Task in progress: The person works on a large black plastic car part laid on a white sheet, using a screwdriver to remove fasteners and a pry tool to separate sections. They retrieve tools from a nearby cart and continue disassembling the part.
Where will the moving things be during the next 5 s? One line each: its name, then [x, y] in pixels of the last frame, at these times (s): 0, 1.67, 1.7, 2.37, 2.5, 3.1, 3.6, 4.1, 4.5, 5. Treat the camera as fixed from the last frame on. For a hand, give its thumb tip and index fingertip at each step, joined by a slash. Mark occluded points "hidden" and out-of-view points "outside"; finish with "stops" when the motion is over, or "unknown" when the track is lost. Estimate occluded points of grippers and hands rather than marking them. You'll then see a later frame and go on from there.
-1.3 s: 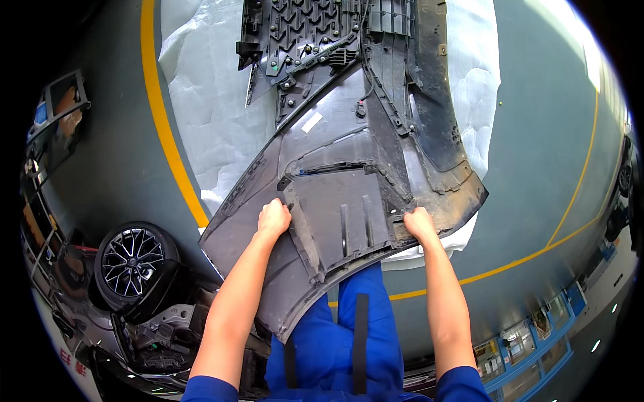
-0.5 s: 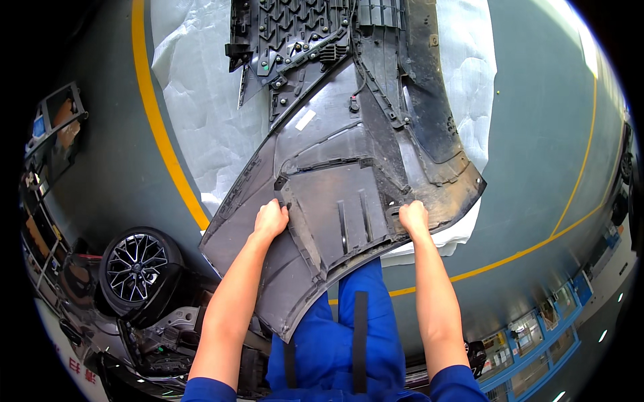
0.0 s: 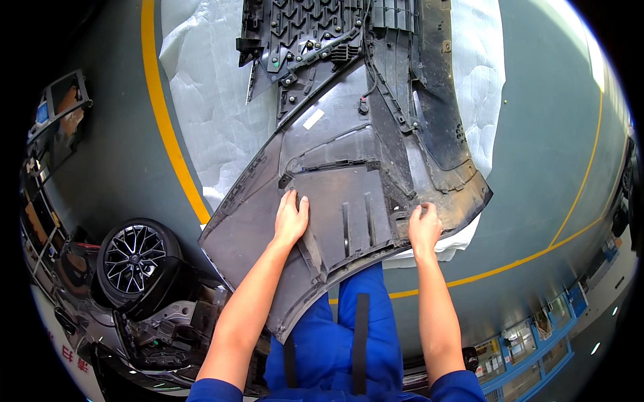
black plastic car bumper: [348, 123] [392, 125] [393, 125] [434, 141] [435, 145] [433, 154] [407, 150] [384, 166] [395, 166] [408, 156]
left hand: [305, 199]/[292, 190] [383, 188]/[355, 162] [383, 188]/[354, 163] [374, 264]/[392, 229] [371, 263]/[391, 229] [373, 263]/[393, 231] [314, 310]/[313, 275] [308, 304]/[320, 273] [306, 302]/[314, 275] [304, 301]/[314, 271]
right hand: [419, 207]/[424, 213] [400, 235]/[396, 238] [401, 234]/[396, 238] [397, 238]/[397, 239] [397, 239]/[399, 239] [402, 232]/[400, 242] [321, 271]/[327, 279] [324, 269]/[324, 274] [344, 264]/[337, 282] [344, 249]/[349, 269]

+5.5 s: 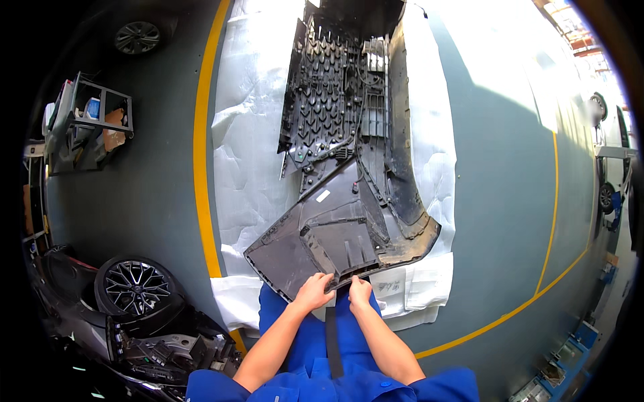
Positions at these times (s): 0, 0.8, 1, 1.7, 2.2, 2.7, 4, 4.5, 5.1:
black plastic car bumper: [347, 151] [103, 145] [103, 145] [103, 145] [103, 145] [103, 145] [103, 145] [103, 145] hidden
left hand: [332, 291]/[332, 274] [130, 287]/[128, 286] [104, 262]/[103, 260] [54, 224]/[53, 221] [46, 221]/[46, 218] [45, 240]/[46, 239] unknown
right hand: [353, 274]/[351, 282] [132, 295]/[130, 294] [107, 266]/[108, 264] [49, 228]/[50, 226] [45, 224]/[46, 222] [32, 229]/[32, 230] unknown

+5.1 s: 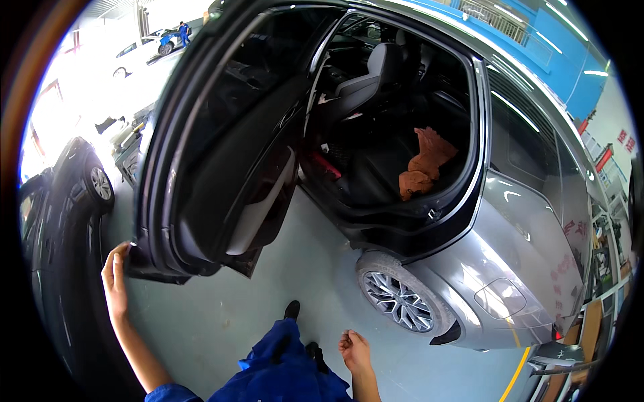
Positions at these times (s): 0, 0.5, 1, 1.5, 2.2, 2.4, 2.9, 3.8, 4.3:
gray rear car door: [226, 161] [192, 161] [185, 168] [262, 171] stops
left hand: [119, 253]/[126, 246] [90, 244]/[88, 233] [75, 256]/[66, 262] [270, 236]/[281, 239] [313, 178]/[313, 178] [316, 180]/[318, 179] [320, 174]/[318, 172] [313, 192]/[317, 193] [298, 211]/[303, 210]
right hand: [352, 332]/[346, 333] [336, 312]/[331, 312] [317, 256]/[312, 256] [291, 223]/[290, 221] [323, 164]/[329, 164] [323, 174]/[327, 171] [328, 170]/[330, 168] [314, 169]/[313, 169] [302, 200]/[303, 200]

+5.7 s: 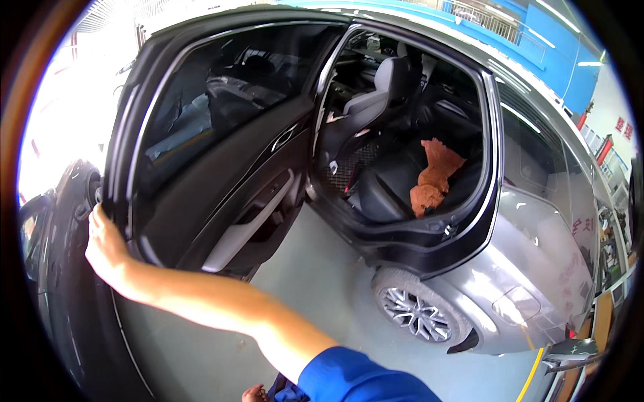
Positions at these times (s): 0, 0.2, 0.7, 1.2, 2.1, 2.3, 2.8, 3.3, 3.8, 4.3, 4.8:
gray rear car door: [221, 161] [235, 170] [258, 186] [275, 120] hidden hidden hidden hidden hidden hidden hidden
left hand: [257, 380]/[264, 381] [242, 381]/[250, 383] [189, 333]/[192, 337] [194, 277]/[198, 279] [151, 158]/[153, 158] [148, 148]/[149, 149] [115, 155]/[120, 159] [119, 152]/[122, 161] [116, 149]/[119, 152] [125, 157]/[130, 155] [125, 155]/[131, 155]
right hand: [101, 251]/[99, 234] [120, 265]/[117, 254] [333, 258]/[360, 269] [300, 170]/[314, 169] [171, 145]/[176, 145] [175, 140]/[178, 140] [153, 120]/[152, 121] [147, 129]/[146, 133] [136, 132]/[134, 135] [121, 147]/[122, 147] [118, 133]/[114, 139]

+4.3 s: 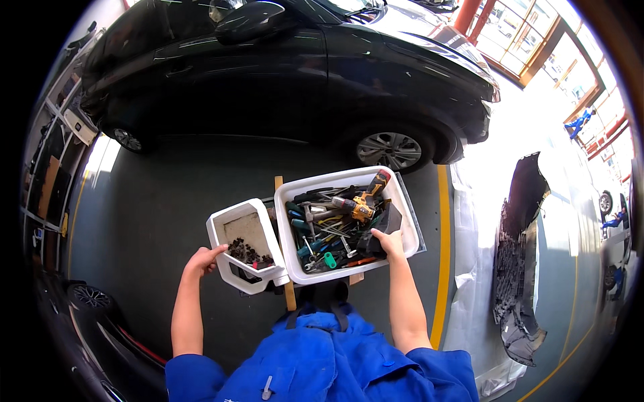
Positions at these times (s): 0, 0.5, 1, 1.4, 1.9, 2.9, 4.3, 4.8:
small black plastic cover: [383, 227] [348, 217] [247, 242] [247, 242] hidden hidden hidden hidden
small black plastic cover: hidden [361, 229] [361, 229] [364, 232] [235, 237] [251, 242] hidden hidden
green-handled screwdriver: hidden hidden hidden hidden hidden hidden [469, 345] [507, 371]
small metal screws: hidden hidden hidden hidden hidden hidden [470, 297] [521, 337]
left hand: [226, 245]/[217, 260] [220, 249]/[221, 263] [227, 253]/[226, 261] [229, 252]/[227, 259] [228, 253]/[226, 259] [209, 261]/[213, 266] [469, 294]/[471, 298] [523, 334]/[522, 337]
right hand: [373, 231]/[398, 231] [333, 240]/[351, 216] [275, 242]/[282, 230] [359, 244]/[366, 229] [259, 268]/[242, 253] [292, 229]/[294, 226] [471, 365]/[475, 362] [500, 385]/[502, 386]

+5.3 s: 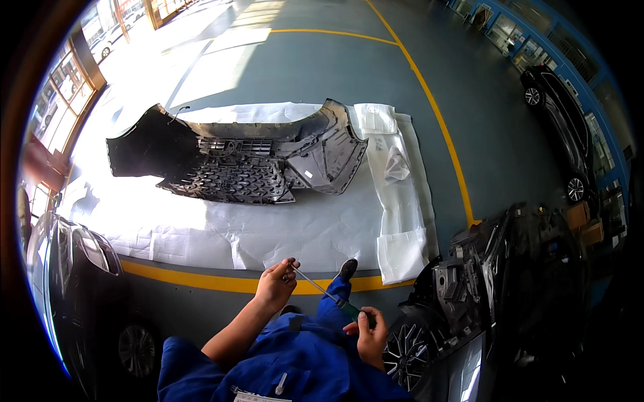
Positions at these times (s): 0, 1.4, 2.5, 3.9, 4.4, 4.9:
green-handled screwdriver: [337, 299] [377, 102] [339, 125] [330, 126] stops
small metal screws: [290, 265] [351, 116] [326, 138] stops
left hand: [285, 260]/[293, 261] [348, 116]/[350, 119] [330, 139]/[329, 143] [329, 130]/[333, 129] stops
right hand: [362, 314]/[361, 311] [386, 91]/[383, 87] [340, 115]/[337, 114] [330, 120]/[328, 117] [329, 120]/[328, 119] [330, 119]/[335, 122]

